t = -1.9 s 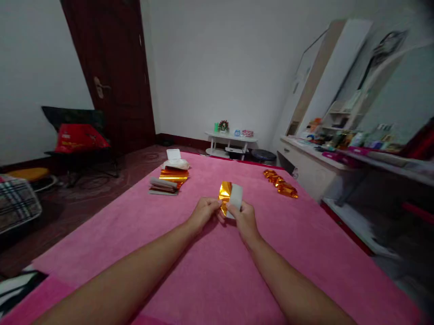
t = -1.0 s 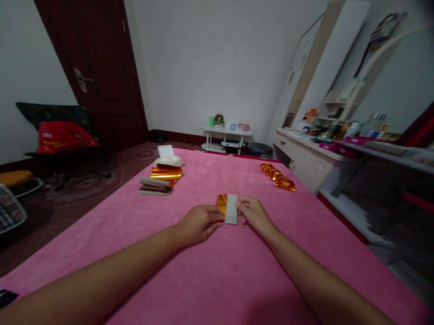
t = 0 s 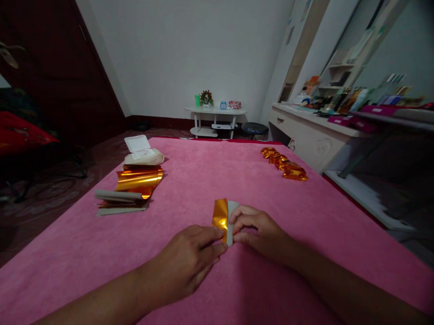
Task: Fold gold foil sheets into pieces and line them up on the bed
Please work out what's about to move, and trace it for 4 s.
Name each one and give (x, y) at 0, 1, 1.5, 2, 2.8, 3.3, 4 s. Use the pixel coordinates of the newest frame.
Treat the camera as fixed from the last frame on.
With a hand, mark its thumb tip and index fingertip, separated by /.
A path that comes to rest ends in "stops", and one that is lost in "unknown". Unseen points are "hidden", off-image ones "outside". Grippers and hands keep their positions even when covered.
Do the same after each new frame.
right hand: (235, 236)/(234, 240) (232, 232)/(235, 233) (234, 235)/(238, 240) (235, 229)/(237, 234) (235, 229)/(236, 235) (234, 229)/(235, 234) (243, 230)/(240, 222)

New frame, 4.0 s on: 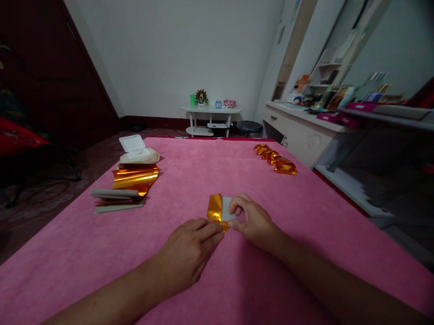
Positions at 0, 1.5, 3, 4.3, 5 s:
gold foil sheet with gray backing: (221, 210) (221, 211) (221, 212) (240, 227) (240, 261)
left hand: (214, 248)/(230, 234) (216, 248)/(230, 234) (206, 232)/(211, 222) (226, 236)/(219, 236) (220, 238)/(217, 237)
right hand: (235, 221)/(233, 213) (236, 241)/(229, 241) (231, 244)/(221, 244) (243, 214)/(239, 209) (259, 254)/(261, 253)

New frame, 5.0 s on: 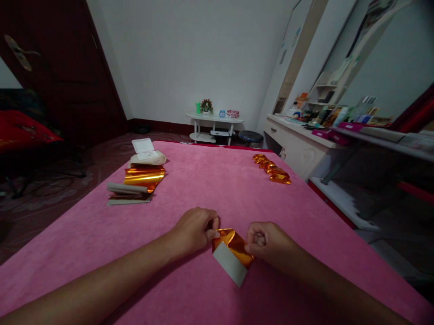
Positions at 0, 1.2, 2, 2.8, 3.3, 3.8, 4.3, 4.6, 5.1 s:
gold foil sheet with gray backing: (233, 255) (214, 222) (214, 221) (213, 221) (207, 223) stops
left hand: (217, 234)/(214, 233) (217, 257)/(219, 243) (214, 241)/(219, 242) (207, 235)/(205, 241) (201, 254)/(203, 258) (200, 251)/(208, 252) (200, 250)/(208, 249) (202, 254)/(213, 242) (203, 253)/(210, 247)
right hand: (250, 249)/(252, 248) (233, 233)/(217, 225) (228, 239)/(216, 232) (221, 233)/(217, 235) (216, 231)/(216, 234) stops

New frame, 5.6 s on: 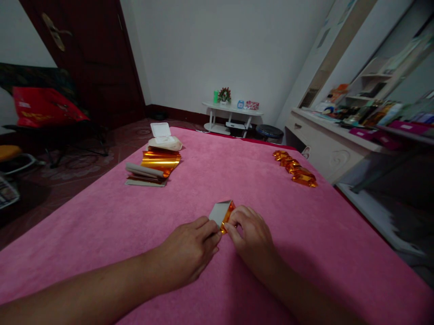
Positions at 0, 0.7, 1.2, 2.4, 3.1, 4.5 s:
left hand: (218, 248)/(222, 245) (217, 249)/(223, 244) (215, 252)/(221, 246) (215, 238)/(225, 243) (197, 233)/(221, 237) (208, 232)/(222, 232)
right hand: (229, 224)/(234, 231) (229, 223)/(231, 227) (231, 245)/(226, 238) (239, 237)/(233, 240) (230, 237)/(220, 240) (231, 229)/(225, 228)

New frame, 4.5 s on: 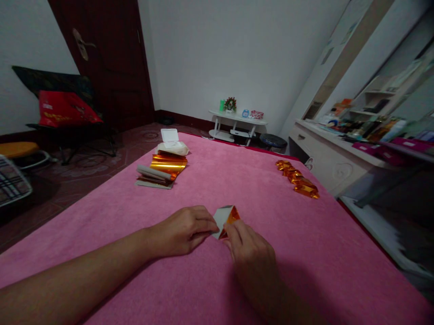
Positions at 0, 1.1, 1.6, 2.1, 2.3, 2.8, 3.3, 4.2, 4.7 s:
gold foil sheet with gray backing: (226, 221) (226, 218) (229, 232) (230, 228) stops
left hand: (211, 234)/(224, 235) (206, 225)/(223, 227) (224, 262)/(227, 250) (230, 254)/(234, 255) (229, 250)/(233, 252) (229, 249)/(234, 252) (228, 241)/(226, 246) (227, 238)/(225, 242) (227, 237)/(225, 243)
right hand: (233, 234)/(227, 232) (233, 230)/(229, 234) (245, 241)/(236, 243) (241, 239)/(241, 250) (240, 241)/(236, 245) (242, 246)/(234, 246) (240, 247)/(233, 247) (240, 242)/(232, 244) (240, 239)/(234, 241)

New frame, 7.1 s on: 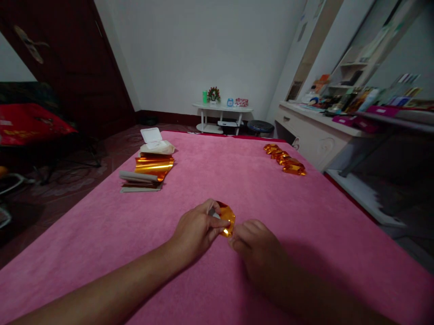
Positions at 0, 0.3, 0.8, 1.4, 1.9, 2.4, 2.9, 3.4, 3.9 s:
left hand: (226, 227)/(233, 227) (224, 227)/(234, 228) (217, 225)/(235, 225) (195, 203)/(211, 191) (199, 205)/(212, 196) (204, 210)/(217, 211) (215, 205)/(220, 206) (218, 221)/(225, 215) unknown
right hand: (237, 246)/(231, 251) (240, 242)/(226, 237) (235, 243)/(222, 240) (230, 232)/(224, 234) (231, 230)/(226, 235) (225, 230)/(223, 237) (226, 231)/(222, 236) (245, 218)/(243, 220) (245, 217)/(236, 218)

